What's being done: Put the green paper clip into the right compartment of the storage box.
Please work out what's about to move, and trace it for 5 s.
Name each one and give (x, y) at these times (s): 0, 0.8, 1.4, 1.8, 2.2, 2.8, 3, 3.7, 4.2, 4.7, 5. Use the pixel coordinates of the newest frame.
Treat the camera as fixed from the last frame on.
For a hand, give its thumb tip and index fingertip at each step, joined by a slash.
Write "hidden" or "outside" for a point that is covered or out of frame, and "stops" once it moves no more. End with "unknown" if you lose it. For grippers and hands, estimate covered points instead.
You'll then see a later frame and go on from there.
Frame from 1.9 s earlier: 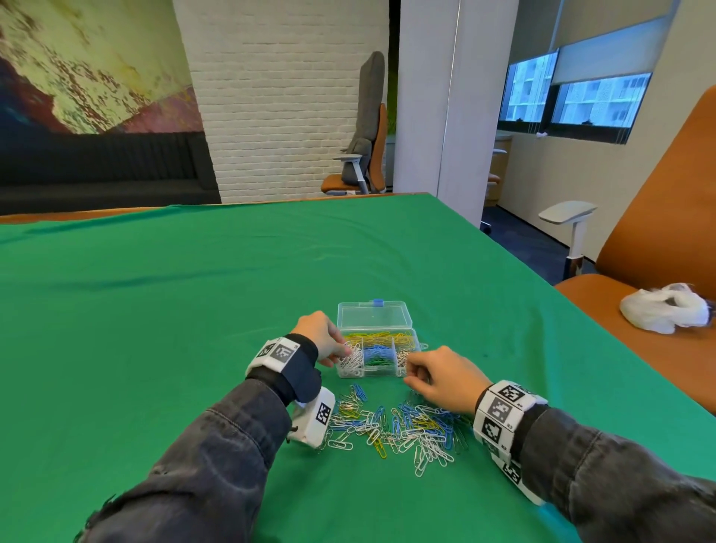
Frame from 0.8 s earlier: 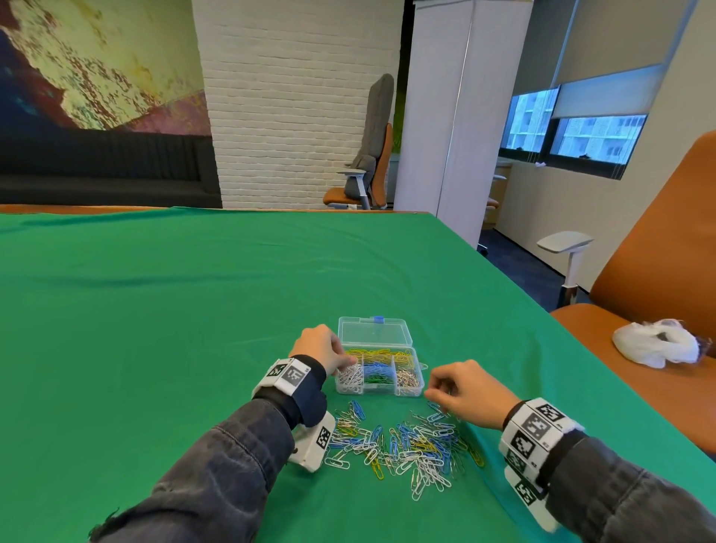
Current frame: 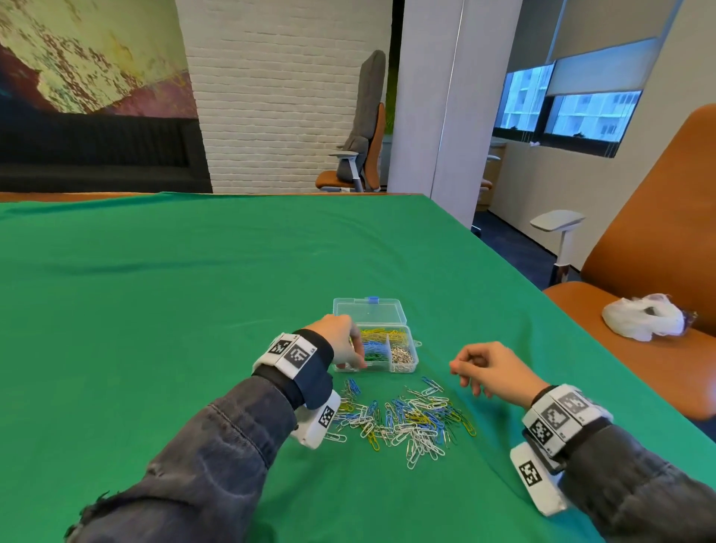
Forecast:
white paper clip: hidden hidden (416, 406) (422, 388) (404, 387) hidden hidden hidden hidden hidden hidden
blue paper clip: hidden hidden hidden hidden hidden hidden hidden hidden hidden (409, 365) (406, 348)
left hand: (365, 363)/(359, 359) (425, 449)/(422, 431) (420, 408)/(414, 399) (421, 389)/(415, 386) (402, 379)/(398, 383) (366, 340)/(357, 343) (360, 353)/(341, 339) (392, 400)/(390, 396) (404, 413)/(397, 401) (404, 367)/(399, 357) (410, 359)/(418, 348)
right hand: (451, 366)/(457, 376) (455, 374)/(461, 383) (447, 377)/(453, 386) (429, 391)/(434, 392) (434, 382)/(439, 389) (434, 371)/(438, 384) (431, 381)/(438, 390) (430, 401)/(437, 399) (425, 383)/(421, 378) (424, 357)/(423, 358) (415, 345)/(415, 344)

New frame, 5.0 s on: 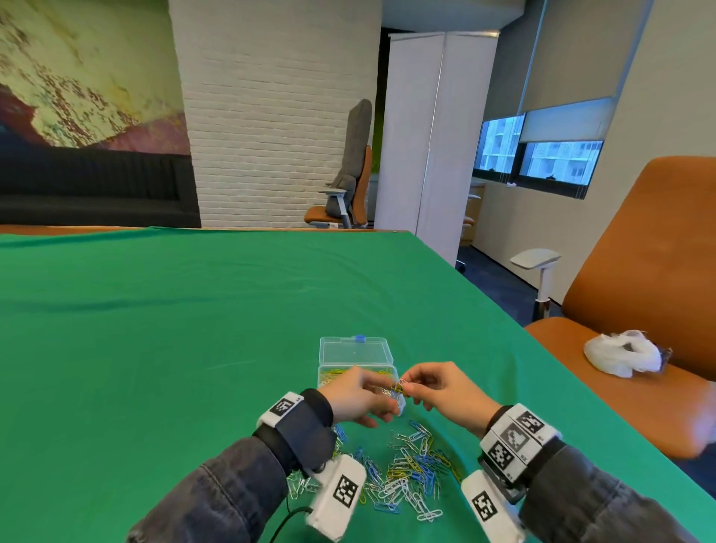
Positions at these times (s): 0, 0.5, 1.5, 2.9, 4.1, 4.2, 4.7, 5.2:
blue paper clip: (393, 391) (376, 387) (358, 361) (315, 368) hidden hidden hidden hidden
left hand: (397, 403)/(404, 390) (381, 393)/(376, 403) (366, 367)/(369, 378) (317, 376)/(317, 388) (329, 375)/(329, 371) (331, 375)/(328, 372) (331, 360)/(331, 365) (345, 359)/(342, 371)
right hand: (402, 387)/(401, 386) (399, 386)/(395, 386) (404, 381)/(404, 385) (367, 360)/(362, 359) (359, 370)/(356, 365) (354, 369)/(353, 361) (340, 373)/(344, 368) (328, 375)/(334, 363)

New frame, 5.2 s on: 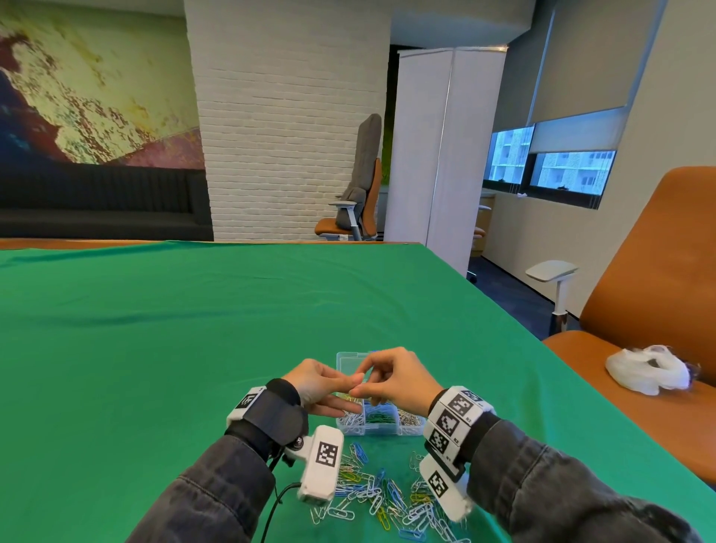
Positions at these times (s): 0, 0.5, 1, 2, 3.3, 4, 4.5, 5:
green paper clip: hidden hidden hidden (432, 466) (433, 434) (389, 410) (359, 401) (362, 389)
left hand: (367, 377)/(363, 388) (350, 334)/(356, 374) (372, 444)/(367, 425) (402, 460)/(394, 451) (394, 398)/(387, 395) (353, 385)/(342, 389) (344, 388)/(339, 392) (338, 353)/(333, 364)
right hand: (349, 393)/(355, 381) (393, 382)/(401, 384) (416, 443)/(418, 435) (431, 464)/(435, 457) (428, 414)/(431, 416) (391, 408)/(392, 408) (358, 398)/(367, 401) (369, 387)/(366, 393)

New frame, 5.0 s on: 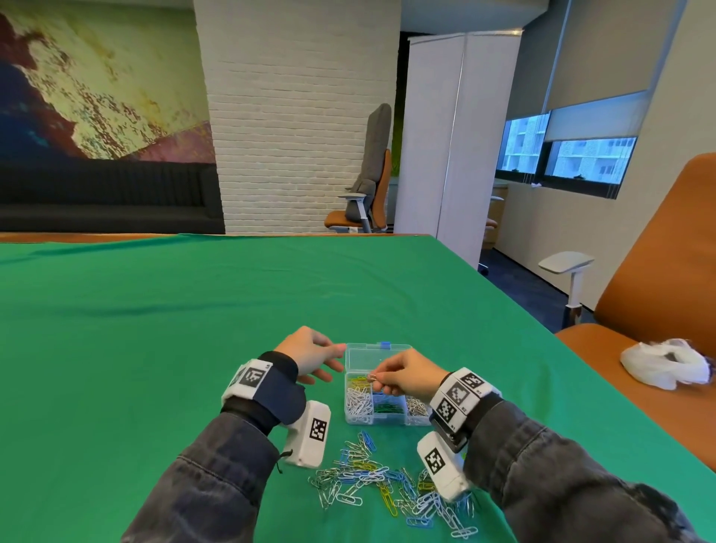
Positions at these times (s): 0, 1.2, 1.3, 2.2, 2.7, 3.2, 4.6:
bunch of white paper clips: hidden hidden hidden hidden (391, 449) (383, 442) (417, 430)
left hand: (346, 343)/(342, 355) (370, 456)/(371, 425) (363, 464)/(366, 431) (383, 486)/(377, 472) (398, 438)/(388, 436) (384, 433)/(380, 426) (417, 420)/(410, 418)
right hand: (377, 377)/(374, 383) (459, 442)/(462, 441) (461, 438)/(464, 437) (449, 426)/(460, 433) (449, 426)/(461, 432) (447, 425)/(459, 431) (421, 428)/(432, 435)

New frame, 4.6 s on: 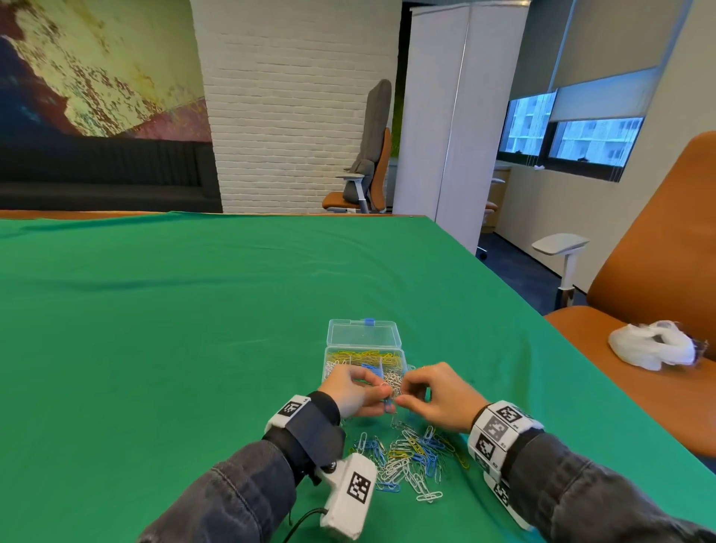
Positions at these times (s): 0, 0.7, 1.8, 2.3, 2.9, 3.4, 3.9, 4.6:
bunch of white paper clips: (390, 401) (361, 344) (363, 356) hidden hidden hidden hidden hidden
left hand: (391, 391)/(384, 389) (364, 347)/(365, 347) (366, 348)/(360, 351) (366, 344)/(356, 349) (402, 349)/(392, 361) (389, 345)/(389, 372) (415, 372)/(398, 379) (408, 350)/(380, 374)
right hand: (394, 399)/(405, 406) (397, 395)/(409, 402) (396, 398)/(407, 403) (396, 397)/(406, 403) (400, 386)/(413, 394) (402, 376)/(410, 384) (403, 370)/(410, 379) (412, 370)/(415, 377)

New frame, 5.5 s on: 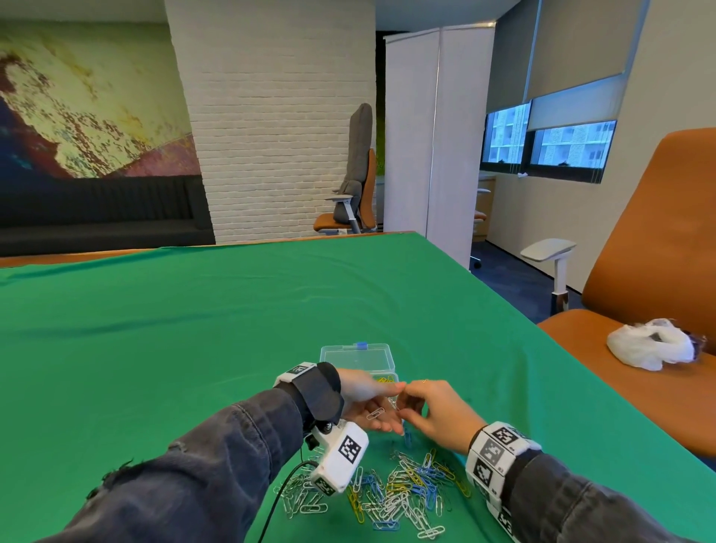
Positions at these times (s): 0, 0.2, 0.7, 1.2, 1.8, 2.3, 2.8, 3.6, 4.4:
bunch of white paper clips: (378, 413) (392, 409) hidden hidden hidden hidden hidden hidden hidden
left hand: (402, 385)/(397, 420) (389, 401)/(387, 412) (333, 390)/(325, 391) (367, 388)/(349, 386) (324, 401)/(311, 400) (330, 454)/(326, 438) (329, 458)/(325, 453) (389, 386)/(385, 384) (333, 454)/(332, 442)

